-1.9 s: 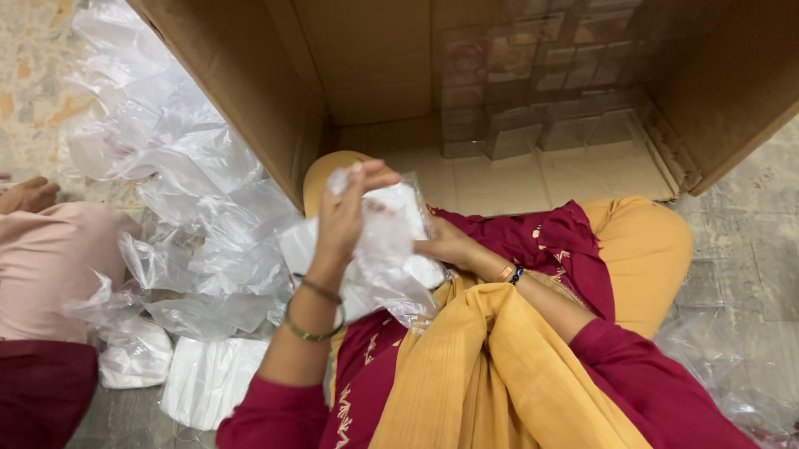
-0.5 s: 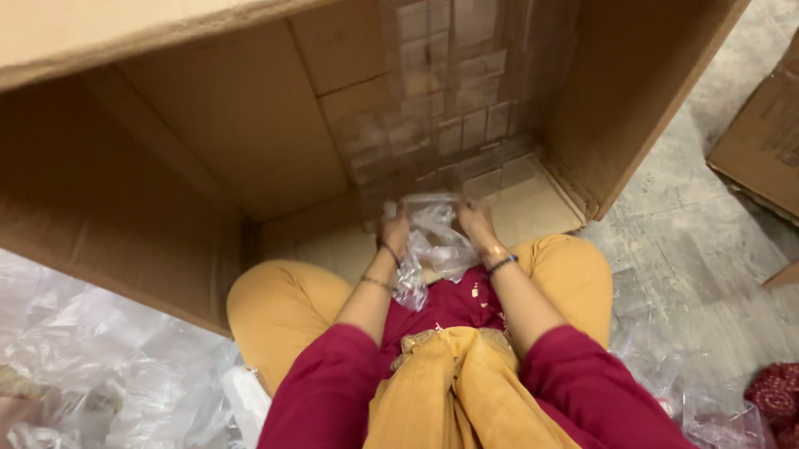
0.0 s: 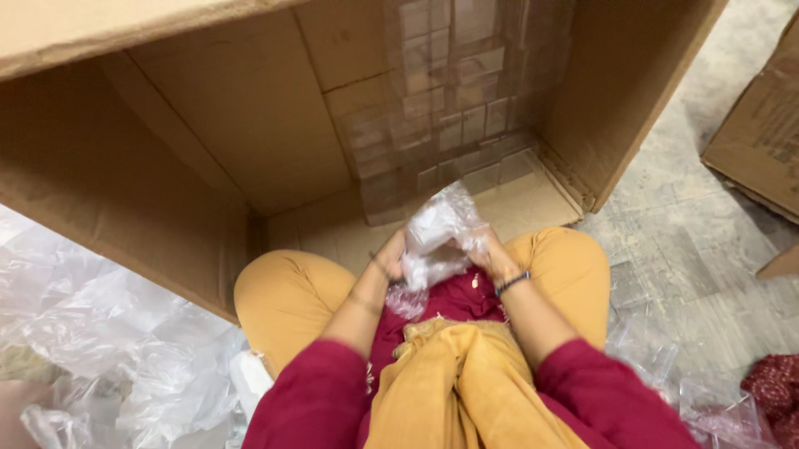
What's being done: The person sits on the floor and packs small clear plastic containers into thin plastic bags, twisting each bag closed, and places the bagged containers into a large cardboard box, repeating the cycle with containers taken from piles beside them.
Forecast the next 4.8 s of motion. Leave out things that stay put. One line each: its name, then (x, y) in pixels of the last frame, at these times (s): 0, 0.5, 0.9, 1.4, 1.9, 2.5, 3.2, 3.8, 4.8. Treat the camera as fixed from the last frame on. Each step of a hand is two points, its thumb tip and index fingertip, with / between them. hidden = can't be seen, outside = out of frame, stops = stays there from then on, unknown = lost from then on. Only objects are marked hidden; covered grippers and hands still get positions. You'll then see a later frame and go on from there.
thin clear plastic bag: (439, 231) (144, 342) (110, 308) hidden hidden hidden hidden hidden hidden
small clear plastic container: (442, 218) (155, 315) (111, 302) hidden hidden hidden hidden hidden hidden
small clear plastic container: hidden (387, 224) (403, 221) (451, 226) (451, 217) (449, 215) (415, 217) stops
heap of bagged clear containers: (112, 331) (112, 331) (112, 331) (112, 331) (112, 331) (11, 306) (20, 353) (46, 317) (23, 198)
left hand: (422, 217)/(442, 226) (154, 384)/(161, 388) (112, 315)/(156, 337) (124, 258)/(120, 299) (246, 361)/(171, 391) (198, 304)/(178, 331) (210, 447)/outside (219, 368)/(137, 395) (171, 225)/(102, 254)
right hand: (450, 219)/(439, 217) (375, 226)/(399, 193) (390, 242)/(411, 204) (436, 234)/(460, 204) (435, 225)/(455, 197) (434, 224)/(454, 195) (259, 322)/(217, 314) (256, 329)/(198, 325) (211, 304)/(199, 273)

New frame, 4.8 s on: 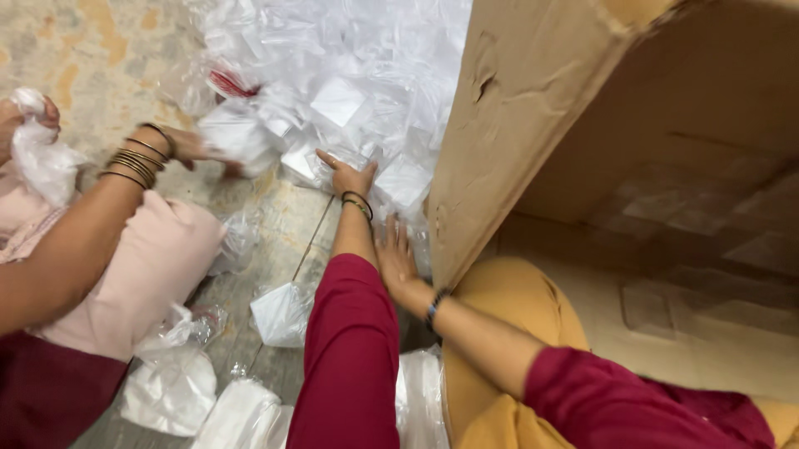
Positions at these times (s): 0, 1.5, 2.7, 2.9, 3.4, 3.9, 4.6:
wrapped pack of white plastic bags: (421, 397) (421, 397) (398, 399) (398, 393) (506, 403) (514, 408) (498, 371)
heap of bagged clear containers: (343, 87) (274, 176) stops
bagged clear container: (282, 314) (282, 314) (251, 295) hidden hidden hidden hidden
bagged clear container: (367, 439) (367, 439) (367, 439) (367, 439) (374, 415) (317, 266) (299, 243)
left hand: (377, 160)/(309, 152) (373, 165)/(362, 180) (277, 278)/(262, 286) (297, 371)/(273, 354) (368, 401)/(312, 354) (335, 260)/(269, 253) (427, 366)/(424, 347)
right hand: (368, 253)/(374, 219) (422, 351)/(418, 342) (441, 430)/(402, 381) (432, 403)/(398, 389) (536, 372)/(527, 379) outside/(584, 420) (579, 345)/(570, 334)

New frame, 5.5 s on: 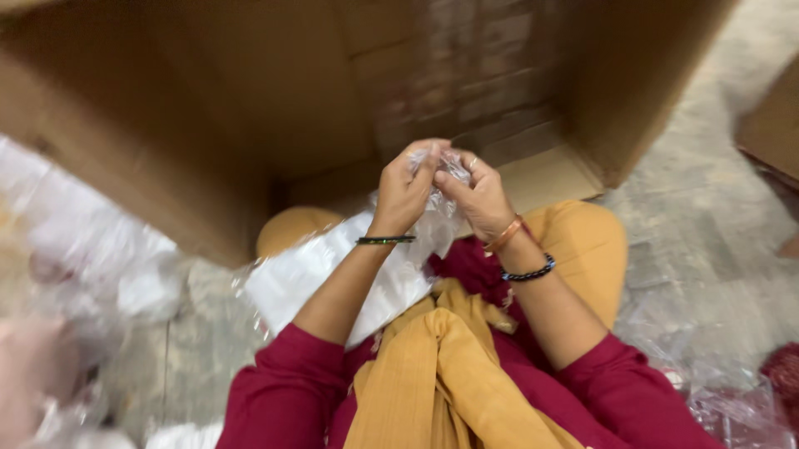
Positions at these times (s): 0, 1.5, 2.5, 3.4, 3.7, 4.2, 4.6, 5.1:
small clear plastic container: hidden (445, 184) (380, 283) (149, 291) stops
thin clear plastic bag: (437, 200) (441, 216) (377, 286) (149, 291) stops
small clear plastic container: hidden hidden hidden (428, 162) (465, 214) (465, 212) stops
thin clear plastic bag: hidden hidden hidden hidden (262, 227) (435, 197) (456, 227) (463, 282)
left hand: (439, 157)/(446, 150) (429, 171)/(423, 175) (327, 297)/(343, 271) (195, 290)/(191, 302) (283, 197)/(305, 181) (410, 163)/(428, 168) (448, 197)/(450, 193) (412, 267)/(423, 268)
right hand: (445, 177)/(443, 163) (458, 164)/(464, 175) (408, 220)/(422, 222) (432, 169)/(442, 141) (462, 202)/(483, 184) (461, 175)/(458, 172) (478, 186)/(475, 193) (503, 254)/(495, 252)

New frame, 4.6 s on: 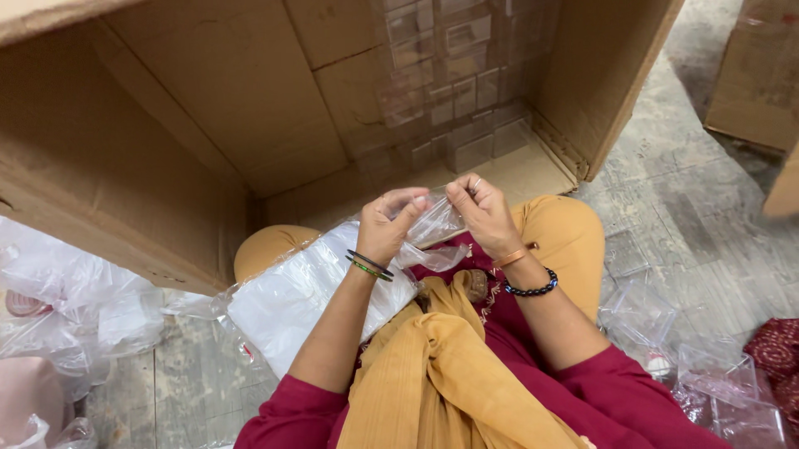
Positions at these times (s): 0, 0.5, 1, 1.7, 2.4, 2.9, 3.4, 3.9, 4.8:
small clear plastic container: (441, 212) (438, 211) (441, 211) (430, 287) hidden hidden hidden hidden hidden
thin clear plastic bag: (431, 231) (440, 286) (441, 210) (425, 265) (218, 358) hidden hidden hidden hidden
left hand: (420, 203)/(422, 197) (388, 275)/(399, 275) (421, 189)/(419, 200) (395, 255)/(406, 265) (215, 339)/(232, 334) (192, 339)/(215, 337) (270, 313)/(274, 319) (262, 311)/(276, 300) (262, 306)/(281, 291)
right hand: (450, 188)/(447, 196) (477, 255)/(470, 253) (445, 184)/(454, 194) (410, 195)/(413, 201) (410, 224)/(419, 227) (370, 284)/(371, 277) (350, 286)/(325, 274) (318, 312)/(299, 288) (336, 280)/(337, 275)

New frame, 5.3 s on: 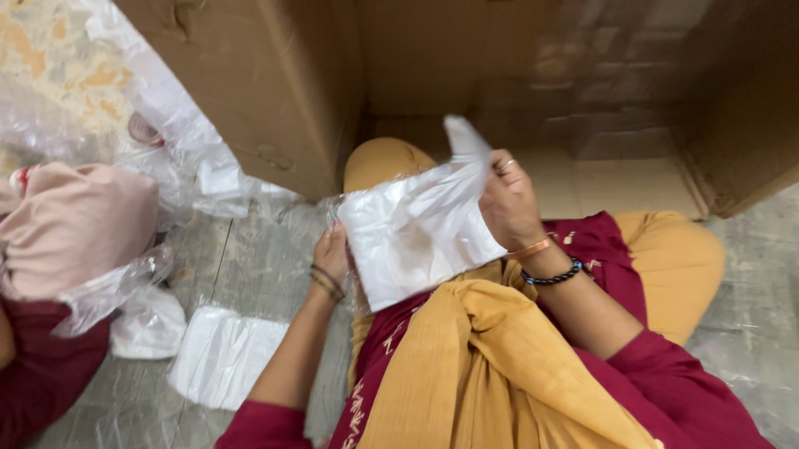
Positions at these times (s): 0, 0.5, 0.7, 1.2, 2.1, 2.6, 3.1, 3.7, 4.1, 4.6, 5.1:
wrapped pack of white plastic bags: (415, 239) (445, 217) stops
bunch of thin plastic bags: (452, 181) (518, 204) (563, 174) (522, 185) (535, 158) (531, 175) (462, 200) (521, 178) (557, 165) (556, 269) (545, 294)
thin clear plastic bag: hidden hidden hidden hidden hidden hidden (555, 165) (595, 9) (610, 118) (617, 253) (585, 276)
small clear plastic container: hidden hidden hidden hidden hidden hidden hidden hidden (627, 88) (630, 251) (592, 270)
left hand: (338, 226)/(352, 228) (498, 165)/(505, 155) (539, 124)/(545, 118) (541, 140)/(542, 151) (550, 122)/(540, 116) (549, 130)/(541, 132) (507, 121)/(517, 131) outside (602, 79)/(598, 66) (615, 218)/(606, 225) (602, 244)/(605, 253)
right hand: (480, 172)/(478, 167) (513, 169)/(501, 173) (587, 160)/(561, 158) (547, 160)/(555, 160) (575, 125)/(573, 125) (572, 133)/(568, 132) (614, 124)/(604, 120) outside (672, 101)/(668, 111) (663, 269)/(645, 277) (639, 263)/(632, 272)

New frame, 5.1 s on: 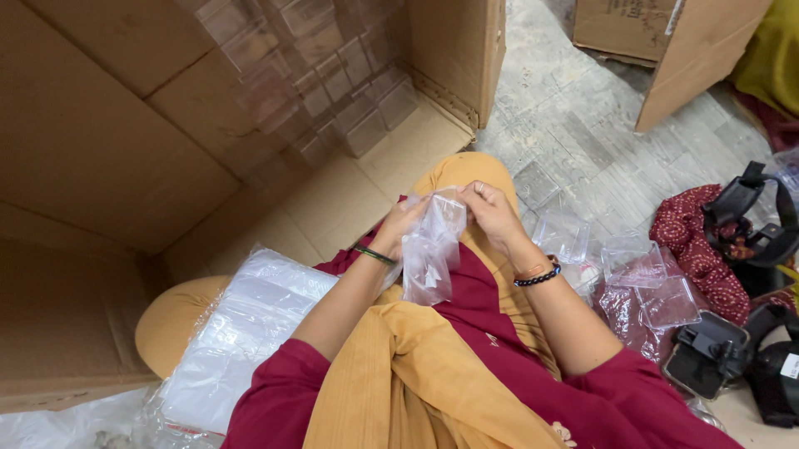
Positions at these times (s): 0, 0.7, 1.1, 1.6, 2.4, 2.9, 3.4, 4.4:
bunch of thin plastic bags: (422, 268) (173, 393) outside outside (305, 225) (319, 230) (274, 223) (305, 243)
thin clear plastic bag: (437, 231) (237, 358) hidden hidden hidden hidden hidden hidden
small clear plastic container: (437, 222) (237, 358) hidden hidden hidden hidden hidden hidden
stack of clear plastic containers: hidden hidden (246, 25) (247, 25) (329, 160) (324, 156) (300, 158) (300, 158)
left hand: (428, 197)/(437, 200) (171, 354)/(186, 343) outside (80, 431)/(86, 440) (305, 131)/(299, 146) (308, 159)/(309, 144) (210, 185)/(238, 163) (297, 198)/(292, 194)
right hand: (461, 192)/(462, 202) (308, 216)/(310, 212) (239, 67)/outside (239, 78)/outside (322, 195)/(354, 132) (320, 184)/(343, 131) (313, 231)/(313, 225) (321, 194)/(316, 190)

